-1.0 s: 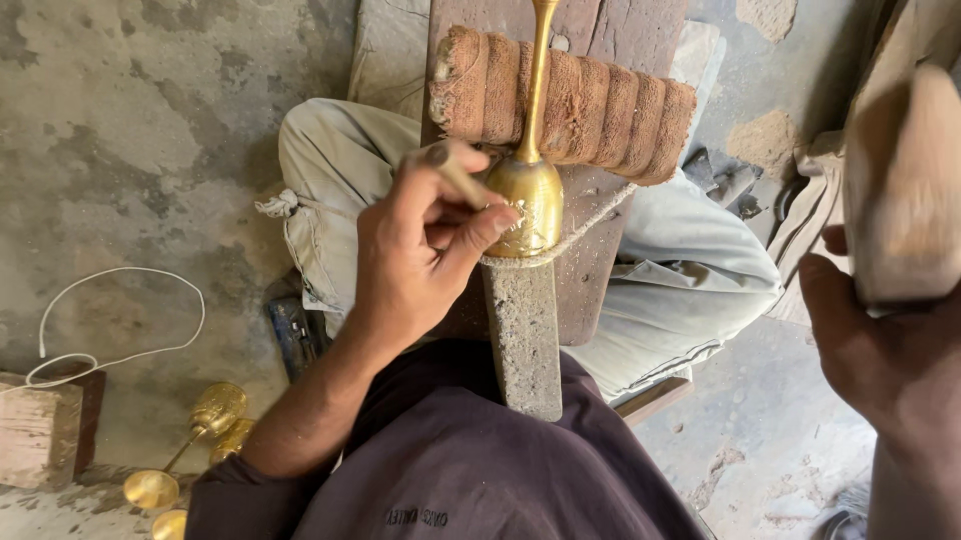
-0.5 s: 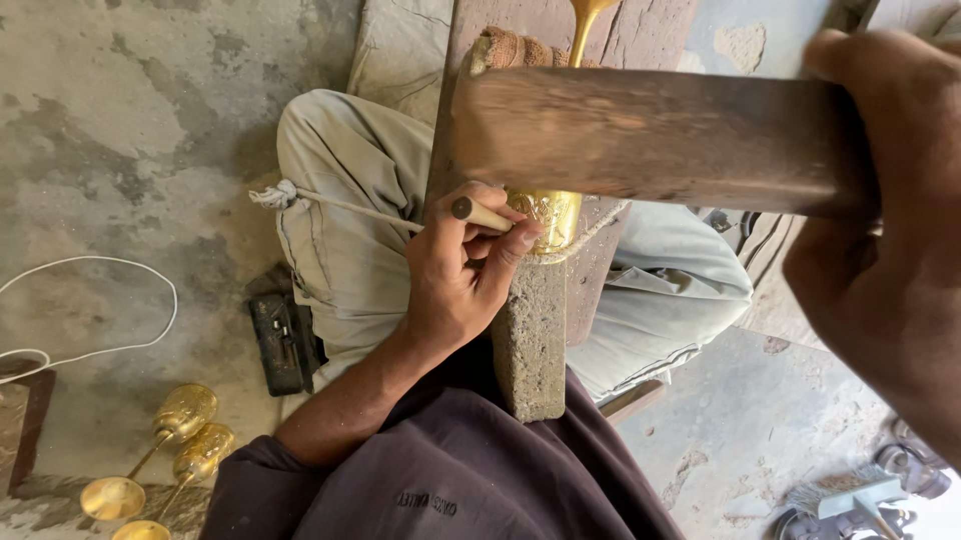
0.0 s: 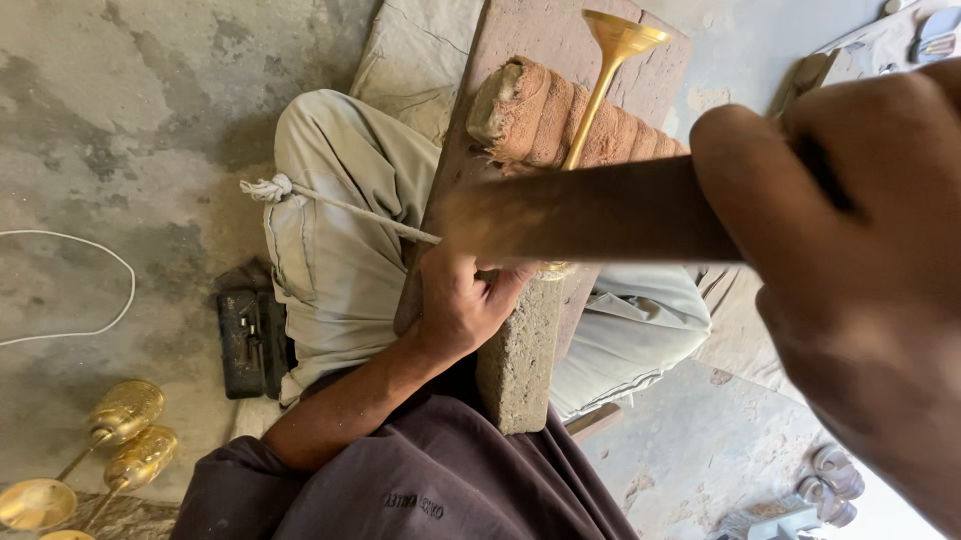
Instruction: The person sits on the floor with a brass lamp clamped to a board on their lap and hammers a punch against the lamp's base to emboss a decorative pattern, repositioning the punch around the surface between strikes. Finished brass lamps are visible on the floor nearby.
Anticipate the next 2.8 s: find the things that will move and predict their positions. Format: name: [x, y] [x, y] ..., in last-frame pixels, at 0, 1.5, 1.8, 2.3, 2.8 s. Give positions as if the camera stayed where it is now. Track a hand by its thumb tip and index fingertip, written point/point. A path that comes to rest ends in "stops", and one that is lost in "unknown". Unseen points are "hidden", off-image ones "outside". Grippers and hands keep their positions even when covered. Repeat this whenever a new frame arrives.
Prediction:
flat wooden mallet stick: [616, 213] [593, 206] [631, 207] [648, 212] [634, 165]
left hand: [530, 258]/[517, 232] [537, 268]/[524, 250] [547, 260]/[534, 234] [551, 260]/[530, 232] [544, 266]/[533, 249]
right hand: [745, 178]/[729, 136] [783, 178]/[749, 93] [803, 189]/[765, 127] [795, 202]/[772, 137] [833, 202]/[819, 105]

